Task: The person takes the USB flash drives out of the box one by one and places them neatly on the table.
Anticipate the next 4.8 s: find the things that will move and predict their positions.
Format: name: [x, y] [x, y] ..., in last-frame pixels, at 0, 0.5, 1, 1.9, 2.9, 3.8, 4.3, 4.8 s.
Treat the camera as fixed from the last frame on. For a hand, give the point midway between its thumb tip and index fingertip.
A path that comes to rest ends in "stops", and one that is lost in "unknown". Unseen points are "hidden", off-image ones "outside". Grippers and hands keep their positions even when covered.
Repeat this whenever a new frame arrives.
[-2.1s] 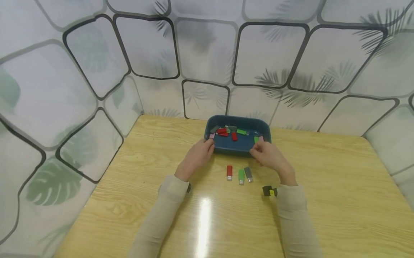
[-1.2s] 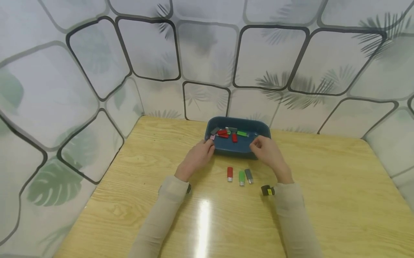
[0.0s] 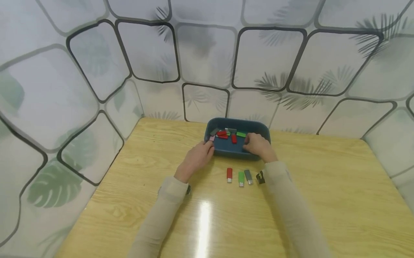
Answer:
right hand: [245, 145] [244, 147] [246, 144] [248, 141] [245, 145] [252, 127] [260, 129] [256, 134]

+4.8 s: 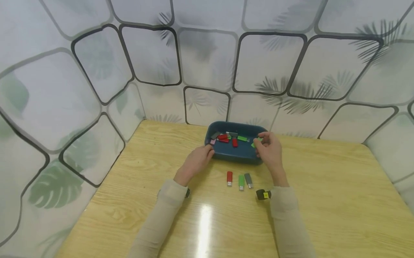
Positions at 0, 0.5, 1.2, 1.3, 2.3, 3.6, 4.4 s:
green USB flash drive: [257, 142] [255, 147] [253, 158] [253, 158] [256, 177] [258, 187] [250, 187]
right hand: [256, 137] [254, 142] [250, 155] [250, 155] [253, 168] [253, 181] [247, 180]

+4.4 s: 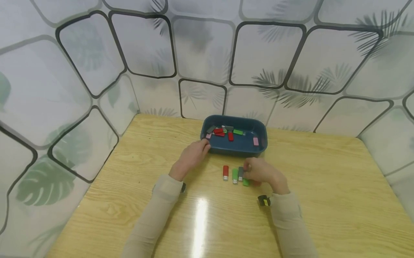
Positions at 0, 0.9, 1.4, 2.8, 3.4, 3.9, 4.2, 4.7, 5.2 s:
green USB flash drive: [239, 132] [239, 132] [239, 132] [239, 132] [238, 136] [238, 138] [237, 136] [246, 129] [254, 135]
right hand: [243, 174] [247, 148] [243, 131] [241, 138] [239, 138] [241, 139] [240, 138] [247, 132] [255, 137]

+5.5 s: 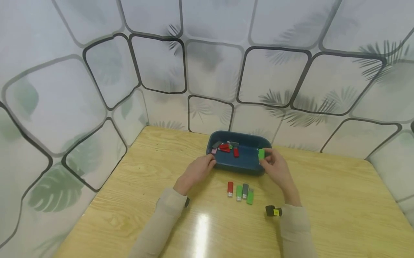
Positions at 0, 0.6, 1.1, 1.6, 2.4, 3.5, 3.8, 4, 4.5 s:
green USB flash drive: [261, 155] [261, 160] [263, 162] [263, 169] [265, 177] [262, 191] stops
right hand: [261, 155] [260, 159] [262, 161] [264, 168] [264, 178] [260, 190] stops

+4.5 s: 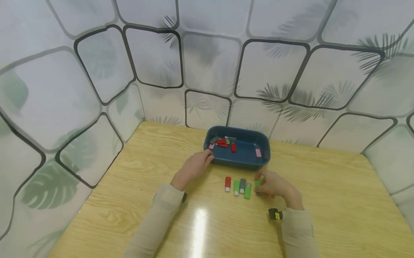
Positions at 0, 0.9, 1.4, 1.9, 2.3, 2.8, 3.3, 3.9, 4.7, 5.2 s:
pink USB flash drive: [258, 153] hidden hidden hidden hidden hidden hidden hidden hidden [253, 140]
right hand: [255, 185] [254, 156] [249, 152] [246, 145] [245, 150] [249, 150] [250, 148] [250, 152] [249, 150] [251, 140]

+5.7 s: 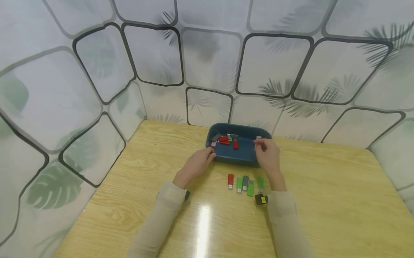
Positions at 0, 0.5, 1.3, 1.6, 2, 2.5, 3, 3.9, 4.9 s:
pink USB flash drive: [258, 141] [259, 143] [253, 147] [249, 148] [240, 152] [224, 168] [221, 174] [217, 183] [216, 183]
right hand: [256, 143] [258, 142] [251, 147] [248, 147] [237, 150] [221, 167] [214, 174] [217, 173] [218, 171]

